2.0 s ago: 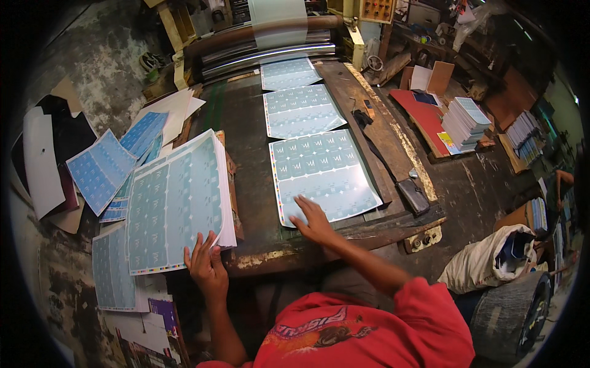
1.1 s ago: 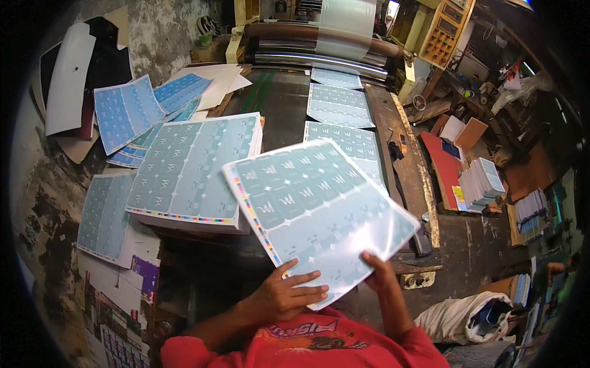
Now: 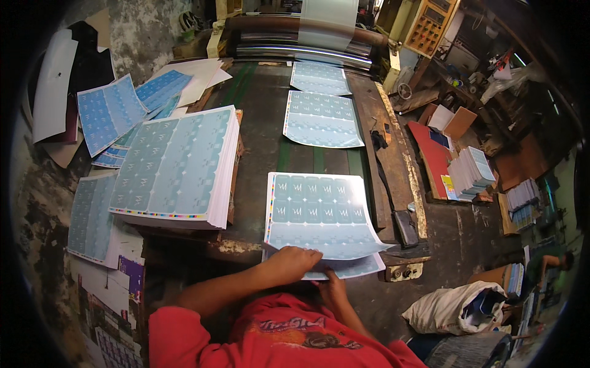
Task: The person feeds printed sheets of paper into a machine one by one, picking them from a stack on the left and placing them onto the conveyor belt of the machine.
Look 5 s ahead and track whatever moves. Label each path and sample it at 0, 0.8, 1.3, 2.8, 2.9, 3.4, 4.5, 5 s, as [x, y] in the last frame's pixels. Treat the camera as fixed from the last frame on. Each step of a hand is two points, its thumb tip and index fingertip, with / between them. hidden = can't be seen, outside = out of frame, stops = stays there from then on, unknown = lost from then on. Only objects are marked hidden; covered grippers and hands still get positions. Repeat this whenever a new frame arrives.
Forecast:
blue printed sheet: [318, 213] [326, 157] [325, 98] stops
blue printed sheet: [346, 266] [339, 232] [347, 220] [327, 163] [328, 159] [315, 109] stops
blue printed sheet: hidden hidden hidden [330, 241] [334, 241] [354, 224] [322, 177] [316, 154]
left hand: [308, 265]/[313, 256] [304, 198]/[316, 193] [313, 279]/[326, 245] [307, 204]/[321, 192] [302, 195]/[314, 178] [300, 298]/[317, 273] [305, 230]/[319, 220] [315, 231]/[322, 203]
right hand: [325, 268]/[325, 260] [320, 284]/[323, 274] [322, 283]/[322, 274] [324, 278]/[328, 270] [322, 281]/[326, 273] [323, 283]/[323, 273] [325, 277]/[325, 273] [328, 286]/[330, 279]

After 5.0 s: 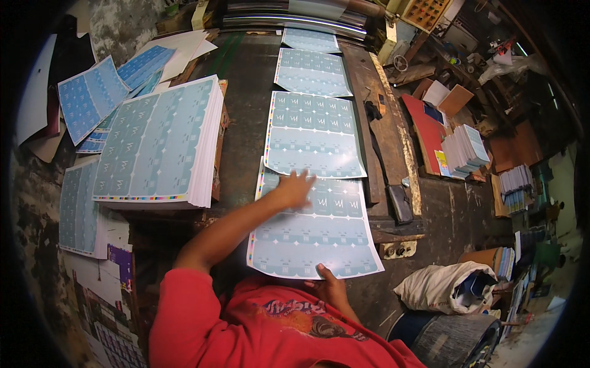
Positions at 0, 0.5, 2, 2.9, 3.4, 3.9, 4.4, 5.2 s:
blue printed sheet: [312, 223] [306, 204] [315, 138] [320, 32] stops
blue printed sheet: hidden hidden [318, 232] [334, 191] [328, 169] [334, 148] [332, 135] [348, 62]
blue printed sheet: hidden hidden hidden [366, 249] [355, 238] [384, 236] [406, 258] [350, 190]
left hand: [307, 206]/[314, 175] [303, 268]/[311, 256] [294, 183]/[308, 165] [302, 247]/[311, 238] [293, 230]/[313, 216] [291, 195]/[310, 185] [294, 179]/[308, 154] [304, 246]/[313, 236]
right hand: [321, 266]/[322, 256] [321, 265]/[316, 257] [320, 266]/[321, 258] [318, 253]/[316, 245] [315, 251]/[316, 244] [311, 255]/[311, 247] [309, 266]/[308, 257] [318, 251]/[315, 243]

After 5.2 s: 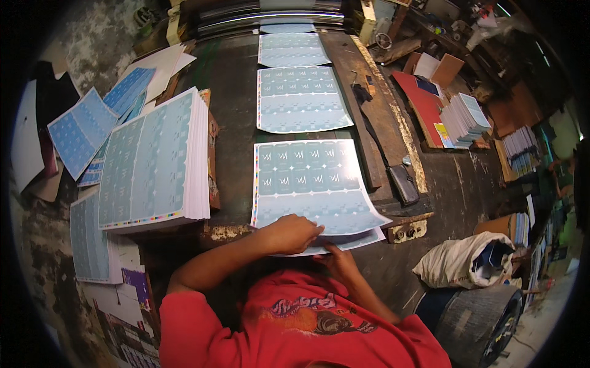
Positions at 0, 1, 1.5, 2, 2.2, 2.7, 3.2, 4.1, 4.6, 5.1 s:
blue printed sheet: [313, 189] [310, 137] [309, 115] [276, 39] stops
blue printed sheet: [350, 241] [318, 221] [324, 212] [321, 197] [312, 191] [307, 163] [308, 133] [297, 93] stops
blue printed sheet: hidden hidden hidden hidden hidden hidden hidden hidden [297, 145] [287, 127]
blue printed sheet: hidden hidden hidden hidden hidden [332, 229] [315, 219] [327, 198] [313, 197] [302, 186]
left hand: [309, 241]/[318, 230] [297, 191]/[314, 174] [295, 164]/[300, 137] [302, 270]/[319, 241] [305, 249]/[316, 233] [299, 220]/[316, 203] [298, 186]/[314, 168] [302, 264]/[313, 246] [322, 248]/[329, 236] [322, 236]/[327, 224]
right hand: [326, 244]/[322, 236] [322, 248]/[323, 239] [320, 254]/[320, 243] [323, 252]/[320, 243] [320, 247]/[314, 240] [320, 237]/[322, 232] [318, 247]/[322, 237] [317, 258]/[311, 249] [325, 237]/[319, 233] [331, 234]/[319, 229]

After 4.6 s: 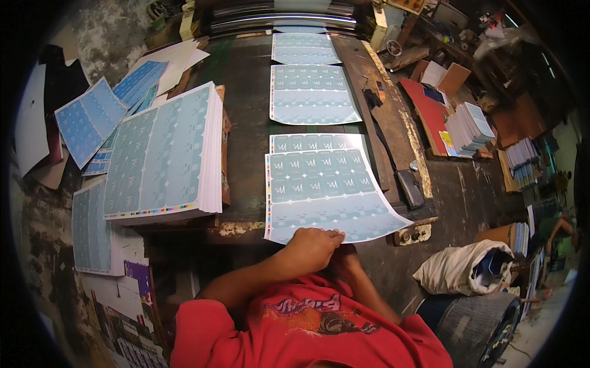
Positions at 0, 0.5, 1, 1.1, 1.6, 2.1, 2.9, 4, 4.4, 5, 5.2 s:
blue printed sheet: [315, 144] [309, 126] stops
blue printed sheet: [327, 196] [308, 188] [317, 200] [320, 209] [320, 215] [320, 178] [326, 137] [287, 73] stops
blue printed sheet: hidden hidden [158, 157] [158, 157] [158, 157] [160, 156] [154, 149] [323, 200] [315, 168] [307, 130] [307, 130]
blue printed sheet: hidden hidden hidden hidden hidden hidden hidden [158, 154] [152, 158] [294, 188] [315, 205]
left hand: [333, 247]/[340, 235] [332, 236]/[337, 224] [305, 255]/[309, 227] [267, 239]/[254, 192] [198, 212]/[187, 183] [177, 193]/[184, 184] [173, 197]/[175, 187] [200, 208]/[191, 184] [163, 188]/[177, 182] [262, 259]/[260, 241] [216, 216]/[197, 187]
right hand: [333, 238]/[327, 234] [340, 234]/[328, 229] [334, 245]/[321, 252] [333, 256]/[321, 261] [334, 269]/[318, 274] [341, 225]/[321, 231] [327, 178]/[317, 180] [331, 247]/[317, 250] [345, 212]/[327, 217] [337, 224]/[327, 221] [339, 246]/[332, 247]

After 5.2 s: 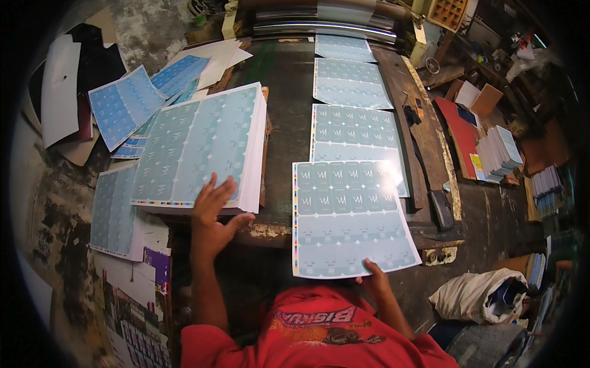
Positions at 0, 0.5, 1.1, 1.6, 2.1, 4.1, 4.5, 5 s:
blue printed sheet: [348, 216] [357, 235] [350, 192] [353, 76] stops
blue printed sheet: [195, 149] [195, 149] [187, 161] [177, 152] [190, 161] [357, 155] [355, 79] [355, 79]
blue printed sheet: hidden hidden hidden hidden hidden [189, 150] [197, 149] [206, 158]
left hand: [252, 217]/[236, 186] [239, 215]/[225, 187] [224, 191]/[222, 183] [199, 190]/[209, 185] [225, 187]/[224, 192] [230, 189]/[232, 181] [238, 194]/[232, 182] [238, 197]/[237, 188]
right hand: [367, 259]/[359, 260] [373, 283]/[360, 285] [387, 245]/[373, 246] [294, 125]/[278, 121] [201, 111]/[215, 88] [364, 193]/[349, 196] [409, 221]/[342, 206] outside

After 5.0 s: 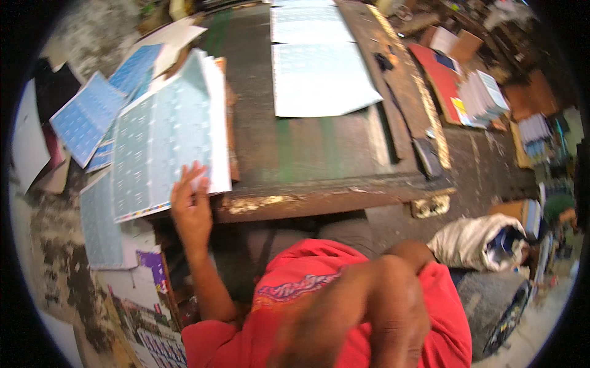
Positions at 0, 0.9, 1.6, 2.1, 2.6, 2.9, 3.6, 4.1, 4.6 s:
blue printed sheet: [161, 147] [324, 142] [326, 92] [295, 44] stops
blue printed sheet: hidden [154, 144] [152, 143] [249, 117] [333, 157] [328, 131] [306, 58] stops
blue printed sheet: hidden hidden hidden [135, 160] [149, 142] [146, 145] [307, 145] [338, 168] [340, 164]
blue printed sheet: hidden hidden hidden hidden hidden hidden [146, 146] [150, 141] [158, 136]
left hand: [206, 178]/[204, 168] [228, 192]/[208, 165] [173, 188]/[178, 177] [266, 235]/[265, 221] [206, 185]/[205, 173] [209, 181]/[207, 172] [274, 232]/[264, 206] [205, 176]/[184, 159] [198, 172]/[183, 165]
right hand: outside [337, 190]/[329, 196] [336, 130]/[326, 133] [334, 177]/[313, 176] [346, 207]/[333, 214] [352, 174]/[332, 184] [346, 182]/[337, 179] [354, 212]/[345, 217] [357, 209]/[343, 216]

